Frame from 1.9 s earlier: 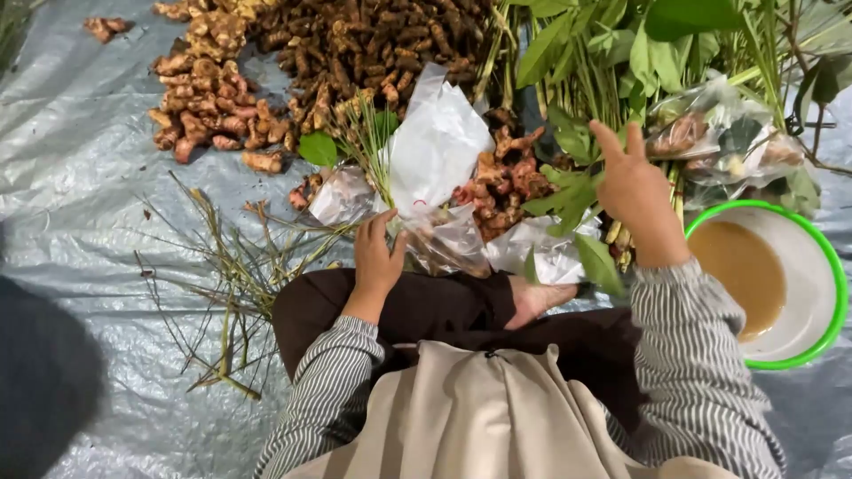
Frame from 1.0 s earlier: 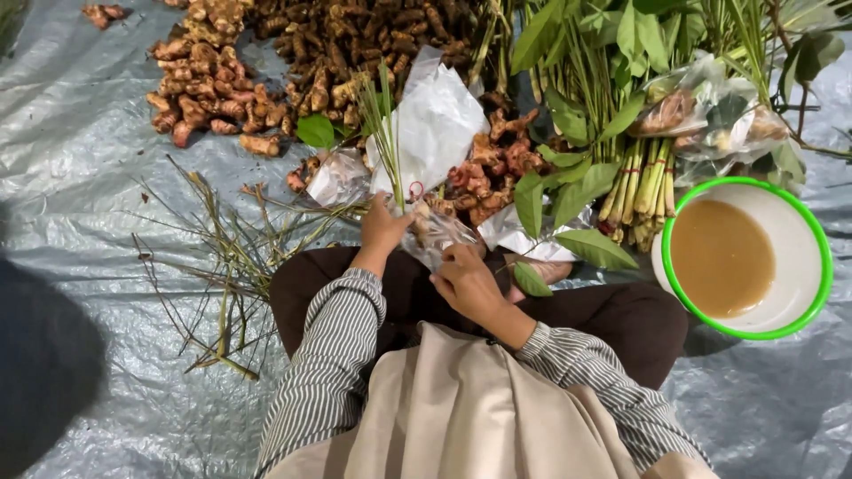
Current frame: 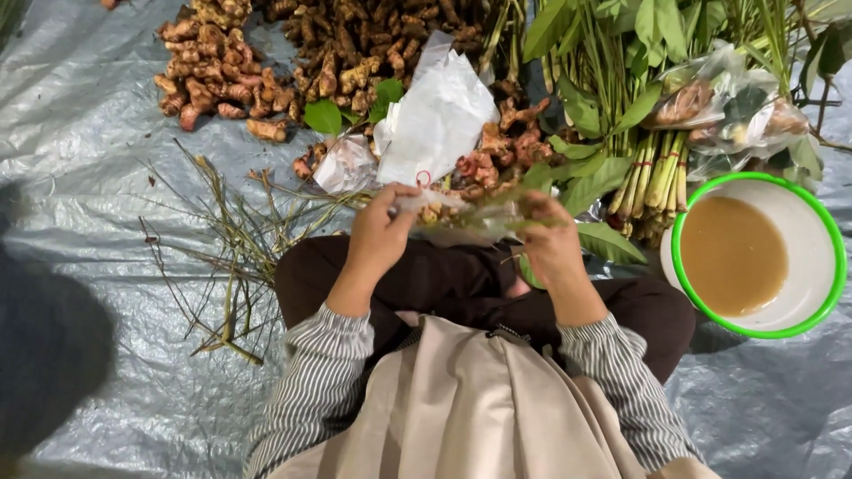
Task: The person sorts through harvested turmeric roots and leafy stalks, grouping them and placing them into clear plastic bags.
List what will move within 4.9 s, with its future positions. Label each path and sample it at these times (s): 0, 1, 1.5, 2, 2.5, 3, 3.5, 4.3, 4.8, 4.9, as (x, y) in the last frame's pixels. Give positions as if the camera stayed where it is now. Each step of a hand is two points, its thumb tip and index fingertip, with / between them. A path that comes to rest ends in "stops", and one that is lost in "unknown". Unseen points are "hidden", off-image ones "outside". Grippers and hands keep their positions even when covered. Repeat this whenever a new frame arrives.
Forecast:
clear plastic bag of roots and long green stalks: (463, 220) (497, 232) (493, 235) (472, 229) (474, 232) (476, 222) (480, 229) (480, 242) (489, 244) (492, 244)
small sprig of long green leaves: (575, 232) (577, 208) (728, 203) (524, 261) (514, 206) (470, 257) (477, 263) (491, 244) (489, 236) (493, 234)
left hand: (413, 217)/(423, 195) (476, 241)/(462, 156) (483, 235)/(468, 154) (459, 229)/(444, 142) (466, 218)/(445, 153) (472, 213)/(437, 146) (471, 239)/(481, 178) (479, 253)/(463, 235) (449, 223)/(466, 199) (449, 224)/(463, 197)
right hand: (513, 229)/(523, 200) (532, 214)/(593, 176) (640, 183)/(682, 167) (496, 246)/(492, 238) (500, 225)/(502, 224) (476, 257)/(470, 241) (489, 246)/(487, 236) (510, 260)/(510, 256) (535, 266)/(501, 243) (546, 248)/(528, 232)

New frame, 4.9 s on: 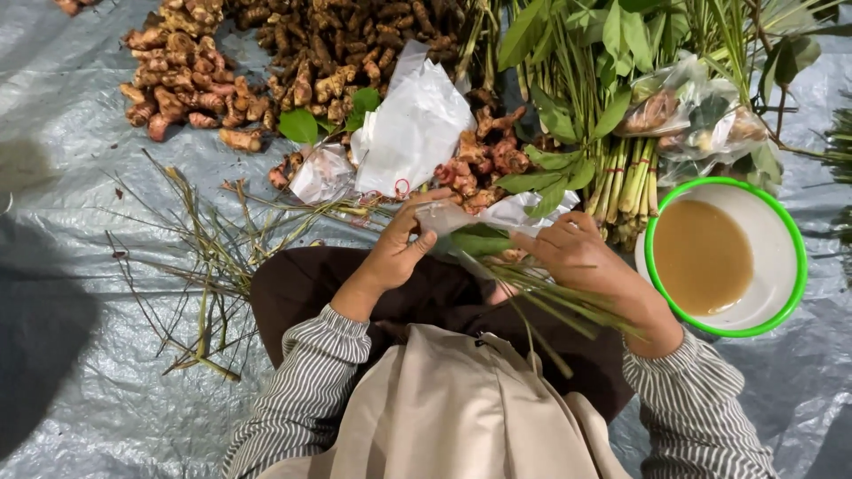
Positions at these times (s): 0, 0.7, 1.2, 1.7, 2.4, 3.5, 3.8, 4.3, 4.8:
clear plastic bag of roots and long green stalks: (479, 249) (480, 244) (465, 238) (472, 256) (478, 274) (471, 278) (471, 278) (463, 276) (464, 264)
left hand: (436, 230)/(450, 202) (490, 272)/(464, 235) (469, 216)/(452, 205) (462, 236)/(451, 228) (488, 251)/(492, 215) (461, 243)/(473, 243) (458, 253)/(468, 253) (460, 259)/(462, 269) (463, 255)/(465, 259)
right hand: (532, 252)/(514, 237) (529, 225)/(546, 184) (483, 247)/(483, 249) (494, 230)/(495, 228) (516, 233)/(482, 249) (474, 237)/(471, 239) (481, 232)/(487, 212) (475, 263)/(471, 268) (466, 264)/(479, 259)

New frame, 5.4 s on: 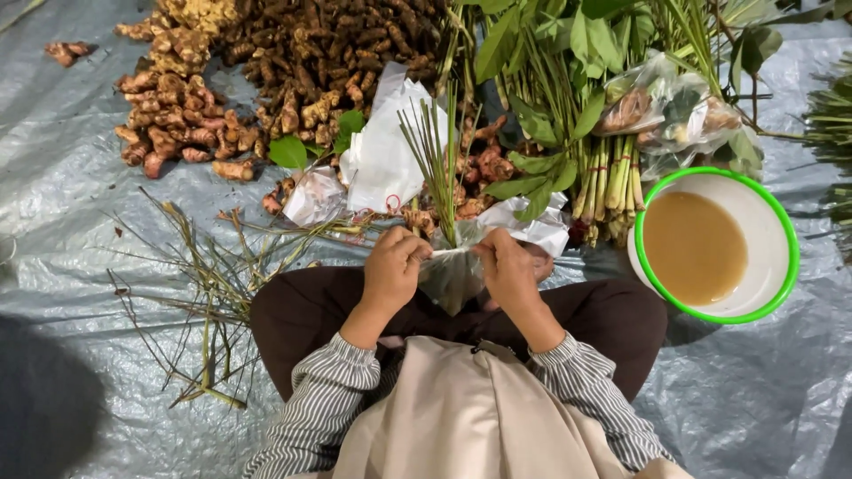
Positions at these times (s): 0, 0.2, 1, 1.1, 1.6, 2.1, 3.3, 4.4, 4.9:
clear plastic bag of roots and long green stalks: (451, 270) (450, 271) (452, 271) (453, 271) (448, 267) (449, 271) (462, 260) (457, 264) (469, 282)
left hand: (430, 249)/(427, 259) (441, 254)/(441, 271) (450, 247)/(463, 237) (455, 247)/(463, 237) (447, 227)/(453, 229) (457, 242)/(460, 248) (450, 264)/(455, 262) (464, 308)/(445, 255) (448, 284)/(444, 246)
right hand: (473, 247)/(485, 251) (466, 253)/(474, 239) (461, 246)/(470, 232) (461, 250)/(472, 223) (460, 259)/(471, 229) (458, 256)/(461, 250) (463, 272)/(459, 271) (447, 294)/(450, 280) (454, 304)/(521, 224)

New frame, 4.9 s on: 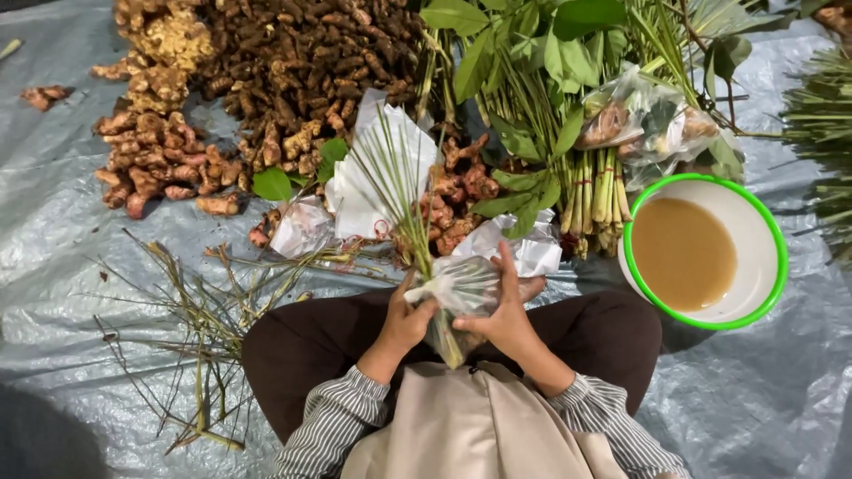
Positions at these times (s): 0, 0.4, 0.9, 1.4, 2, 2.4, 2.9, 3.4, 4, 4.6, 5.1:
clear plastic bag of roots and long green stalks: (455, 299) (491, 284) (664, 119) (645, 91) (664, 86) (660, 86) (645, 106) stops
branching sprig of broad green leaves: (522, 198) (522, 198) (522, 198) (522, 198) (522, 198) (522, 198) (518, 199) (395, 184) stops
flat clear plastic bag: (513, 246) (513, 246) (513, 246) (513, 246) (513, 246) (513, 246) (513, 246) (513, 246) (499, 247) (433, 290) (440, 286)
left hand: (436, 301)/(430, 264) (473, 303)/(459, 245) (437, 301)/(439, 273) (439, 299)/(441, 273) (439, 297)/(444, 272) (437, 295)/(442, 270) (438, 294)/(440, 271) (435, 296)/(436, 274) (429, 287)/(434, 269) (424, 286)/(421, 281) (416, 280)/(402, 279)
right hand: (442, 321)/(504, 239) (495, 298)/(505, 278) (652, 145)/(728, 133) (626, 137)/(650, 104) (653, 106)/(712, 77) (610, 115)/(683, 75) (519, 194)/(555, 149) (440, 222)/(414, 180) (482, 273)/(482, 266) (461, 266)/(467, 249) (464, 290)/(471, 286)

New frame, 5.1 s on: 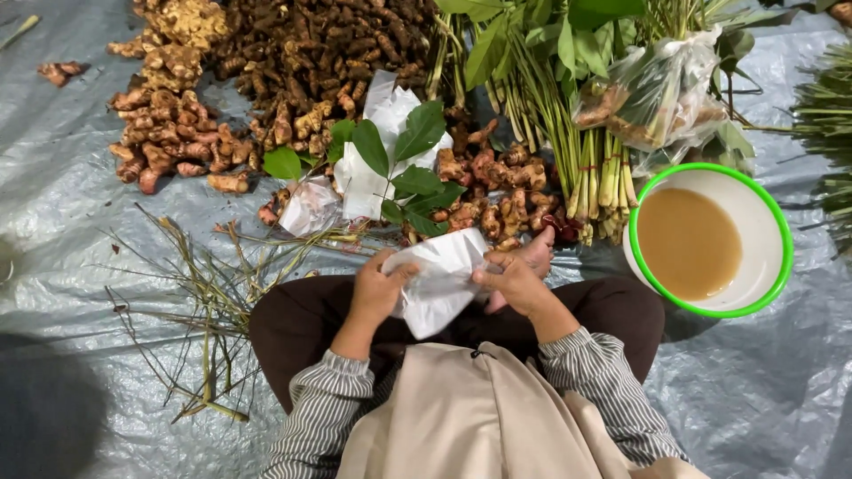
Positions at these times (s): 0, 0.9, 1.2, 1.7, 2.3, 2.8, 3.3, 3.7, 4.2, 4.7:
clear plastic bag: (437, 282) (389, 241) (341, 243) (312, 260) (426, 289) (452, 264) (453, 273) (444, 305) (418, 263) (349, 228)
flat clear plastic bag: (447, 273) (480, 247) (518, 225) (506, 185) (515, 187) (515, 187) (515, 187) (515, 187) (515, 187) (511, 122)
left hand: (423, 266)/(409, 265) (358, 259)/(361, 257) (289, 243)/(290, 242) (292, 260)/(293, 257) (424, 289)/(423, 272) (403, 276)/(386, 261) (433, 276)/(428, 272) (413, 272)/(415, 298) (367, 263)/(377, 254) (321, 253)/(304, 233)
right hand: (471, 277)/(477, 273) (509, 240)/(514, 235) (561, 230)/(568, 219) (506, 234)/(526, 213) (465, 270)/(465, 270) (505, 252)/(506, 246) (448, 307)/(443, 297) (458, 347)/(451, 300) (504, 244)/(501, 236) (520, 149)/(527, 110)

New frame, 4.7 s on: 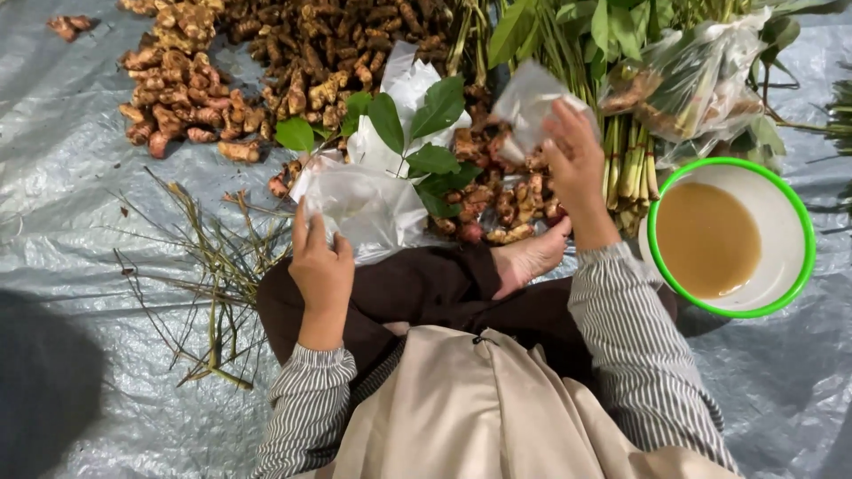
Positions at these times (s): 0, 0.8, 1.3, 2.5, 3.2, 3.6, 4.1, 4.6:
clear plastic bag: (365, 210) (353, 205) (395, 212) (402, 214) (465, 217) (465, 235) stops
flat clear plastic bag: (539, 110) (513, 108) stops
knobby pinkish root piece: (532, 197) (521, 191) (526, 190) (493, 194) (470, 227) (453, 225) (443, 227) (443, 226)
small tan root piece: (510, 234) (510, 234) (510, 234) (510, 234) (510, 234) (510, 234) (524, 232) (524, 211)
left hand: (334, 234)/(319, 213) (324, 230)/(303, 207) (365, 233)/(349, 206) (374, 234)/(360, 207) (431, 240)/(433, 202) (432, 247)/(439, 215) (415, 246)/(416, 212) (417, 247)/(415, 209)
right hand: (546, 139)/(557, 100) (518, 210)/(534, 190) (541, 186)/(550, 185) (486, 215)/(500, 190) (491, 225)/(486, 216) (465, 242)/(469, 232) (523, 244)/(530, 224) (526, 210)/(536, 210)

